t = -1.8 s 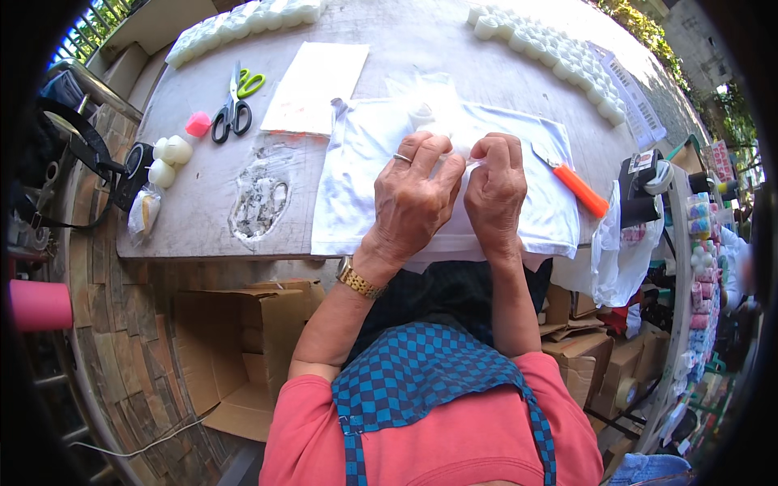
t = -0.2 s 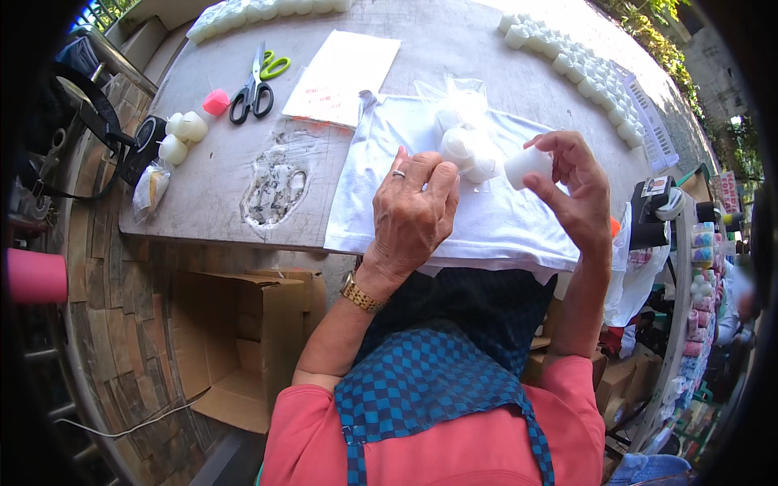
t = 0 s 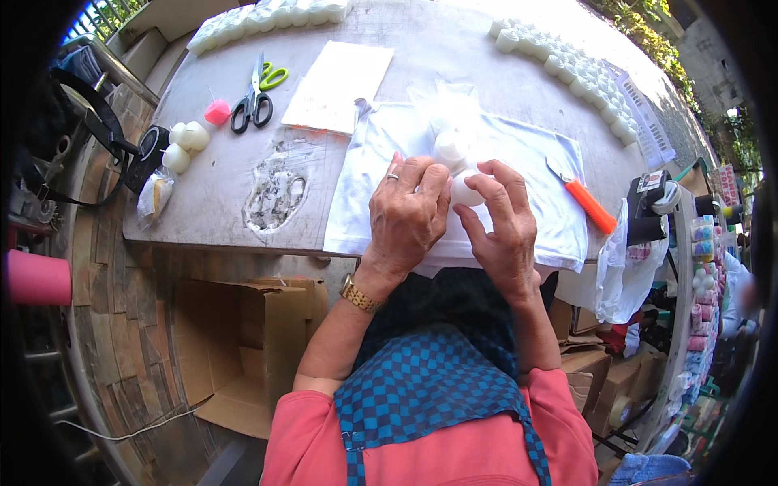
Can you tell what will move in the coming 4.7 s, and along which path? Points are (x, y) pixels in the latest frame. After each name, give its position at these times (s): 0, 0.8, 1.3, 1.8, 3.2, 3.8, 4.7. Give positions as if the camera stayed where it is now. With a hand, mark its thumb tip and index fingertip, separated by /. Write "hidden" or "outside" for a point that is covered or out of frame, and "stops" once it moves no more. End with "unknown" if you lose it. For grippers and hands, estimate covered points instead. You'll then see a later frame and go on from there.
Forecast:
clear plastic bag of white candles: (453, 136) (458, 142) (456, 139) (454, 128) (464, 137) (465, 154) (459, 154)
white votive candle: (468, 188) (469, 194) (463, 175) (451, 149) (450, 168) hidden hidden
left hand: (446, 177)/(443, 172) (444, 176)/(442, 172) (442, 172)/(442, 166) (448, 173)/(450, 165) (426, 198)/(432, 187) (454, 212)/(437, 149) (448, 186)/(428, 147)
right hand: (462, 206)/(474, 181) (469, 212)/(497, 189) (467, 198)/(473, 184) (457, 166)/(466, 160) (460, 187)/(458, 159) (485, 194)/(507, 162) (478, 197)/(496, 193)

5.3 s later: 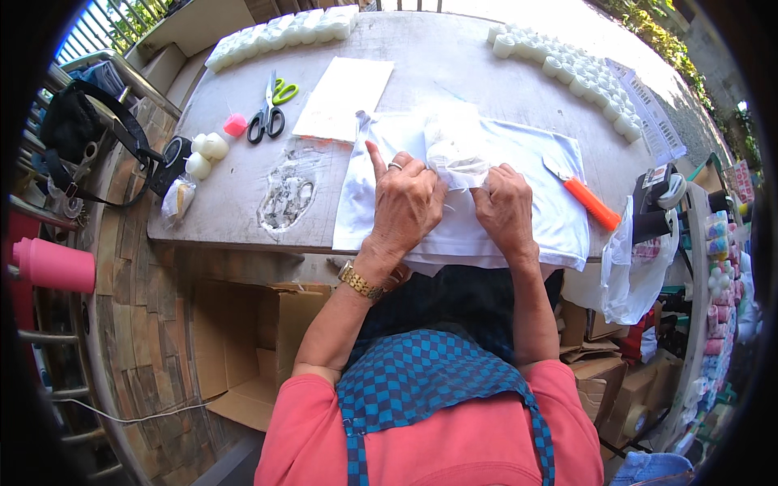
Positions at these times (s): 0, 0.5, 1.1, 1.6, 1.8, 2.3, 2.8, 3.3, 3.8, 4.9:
clear plastic bag of white candles: (458, 151) (500, 193) (506, 193) (502, 209) (501, 207) (508, 214) (513, 218) (519, 217) (517, 209) (532, 206)
left hand: (443, 180)/(428, 192) (486, 239)/(472, 156) (507, 237)/(482, 175) (499, 236)/(490, 177) (501, 233)/(501, 181) (509, 241)/(526, 198) (514, 236)/(529, 204) (516, 237)/(528, 204) (512, 228)/(533, 217) (525, 232)/(538, 225)
right hand: (470, 179)/(485, 190) (502, 143)/(508, 160) (563, 197)/(549, 178) (523, 236)/(516, 196) (520, 242)/(512, 210) (503, 239)/(513, 229) (507, 237)/(518, 235) (507, 229)/(514, 226) (562, 195)/(560, 172) (541, 176)/(538, 162)

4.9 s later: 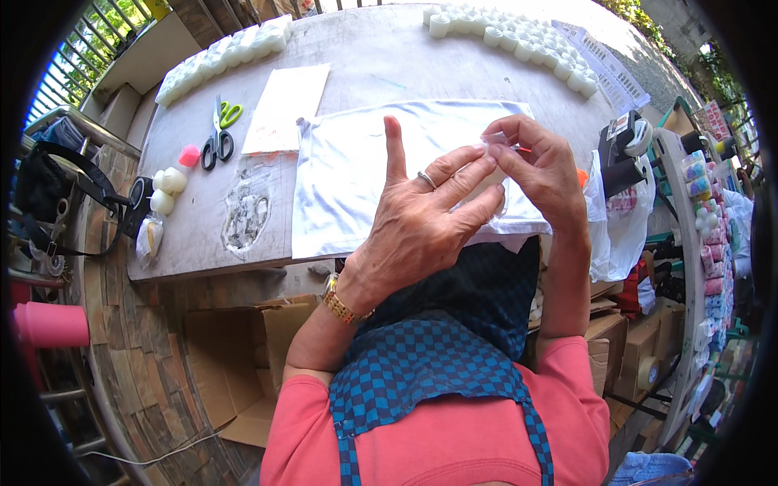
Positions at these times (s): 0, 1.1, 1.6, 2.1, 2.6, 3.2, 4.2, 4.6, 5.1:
clear plastic bag of white candles: (486, 180) (448, 160) (449, 169) (444, 169) (442, 172) (443, 173) (422, 168) (432, 167) (436, 164)
left hand: (483, 207)/(495, 198) (453, 189)/(459, 176) (452, 192)/(468, 166) (458, 190)/(449, 112) (448, 190)/(441, 132) (446, 180)/(441, 141) (426, 183)/(413, 139) (429, 182)/(410, 137) (434, 177)/(414, 131)
right hand: (491, 147)/(486, 134) (470, 131)/(462, 124) (475, 175)/(472, 147) (451, 198)/(457, 179) (455, 175)/(469, 171) (445, 174)/(459, 159) (429, 171)/(424, 135) (652, 155)/(650, 152) (642, 144)/(649, 146)

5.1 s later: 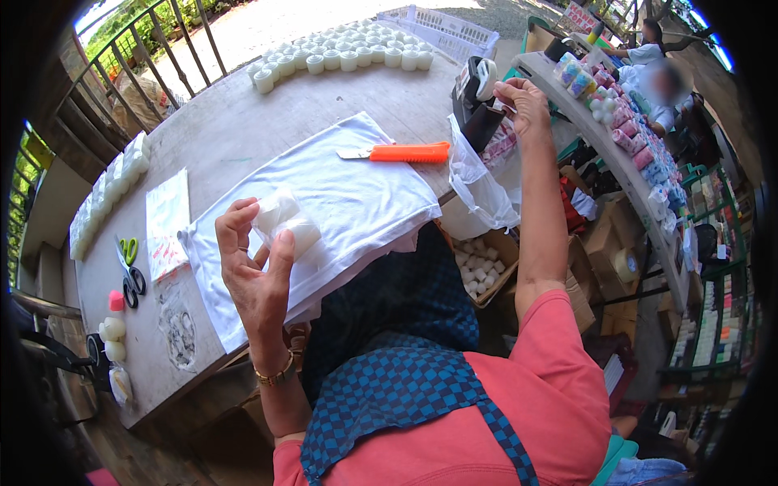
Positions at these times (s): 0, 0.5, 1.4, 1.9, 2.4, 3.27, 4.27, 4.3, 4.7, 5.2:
clear plastic bag of white candles: (286, 222) (286, 223) (285, 223) (319, 243) (326, 236) (329, 241) (339, 244) (338, 245) (329, 242) (336, 244)
strip of clear tape: hidden hidden hidden hidden hidden (310, 179) (322, 190) (322, 188) (295, 154) (290, 169)
right hand: (493, 82)/(502, 79) (492, 163)/(501, 145) (522, 175)/(516, 154) (414, 178)/(435, 176) (333, 144)/(331, 118) (324, 164)/(289, 132) (340, 174)/(308, 150) (341, 170)/(309, 147) (322, 140)/(294, 125) (317, 164)/(296, 145)

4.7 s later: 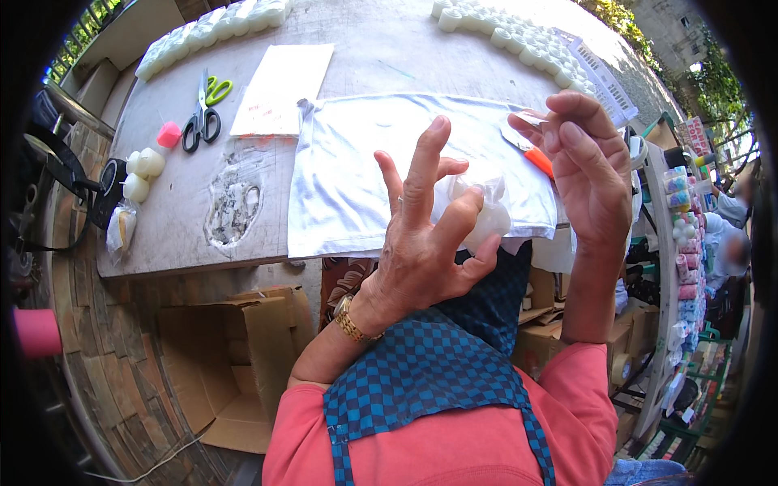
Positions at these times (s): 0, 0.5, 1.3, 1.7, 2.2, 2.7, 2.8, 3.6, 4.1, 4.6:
clear plastic bag of white candles: (481, 208) (483, 212) (486, 209) (469, 192) (456, 178) (449, 171) (449, 169) (460, 154) (447, 170) (465, 157)
strip of clear tape: (532, 118) (526, 127) (535, 199) (509, 210) hidden hidden hidden hidden hidden hidden
left hand: (488, 235)/(487, 195) (498, 240)/(504, 201) (497, 238)/(483, 202) (482, 215)/(457, 168) (462, 202)/(431, 150) (470, 200)/(426, 122) (469, 199)/(424, 120) (481, 187)/(433, 98) (408, 205)/(398, 165) (451, 110)/(436, 123)
right hand: (569, 129)/(548, 95) (558, 146)/(547, 114) (568, 215)/(557, 182) (508, 234)/(528, 203) (478, 225)/(504, 207) (462, 204)/(488, 197) (461, 199)/(484, 199) (494, 205)/(515, 170) (466, 222)/(480, 199) (518, 171)/(499, 190)

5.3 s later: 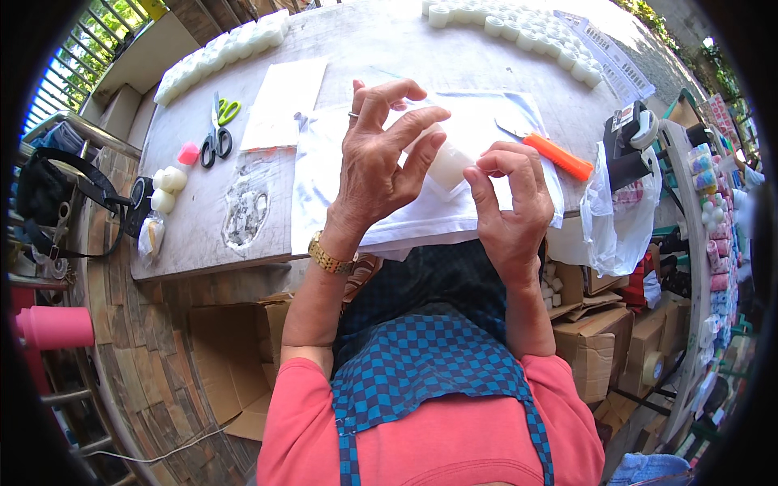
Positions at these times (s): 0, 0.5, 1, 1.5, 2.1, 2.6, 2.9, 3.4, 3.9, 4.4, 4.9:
clear plastic bag of white candles: (445, 162) (444, 165) (445, 164) (448, 171) (448, 176) (450, 181) (447, 179) (446, 182) (438, 177) (432, 156) (433, 158)
left hand: (442, 136)/(444, 110) (429, 157)/(427, 148) (457, 190)/(440, 141) (460, 183)/(442, 135) (470, 185)/(446, 126) (460, 166)/(446, 116) (455, 168)/(438, 116) (447, 168)/(431, 117) (440, 174)/(424, 117) (435, 158)/(412, 102) (433, 160)/(410, 109)
right hand: (464, 173)/(481, 163) (452, 185)/(468, 169) (462, 193)/(464, 181) (459, 180)/(455, 141) (465, 170)/(465, 158) (465, 168)/(467, 158) (465, 163)/(461, 153) (456, 179)/(449, 160) (457, 200)/(456, 163) (644, 153)/(646, 152) (655, 154)/(663, 153)

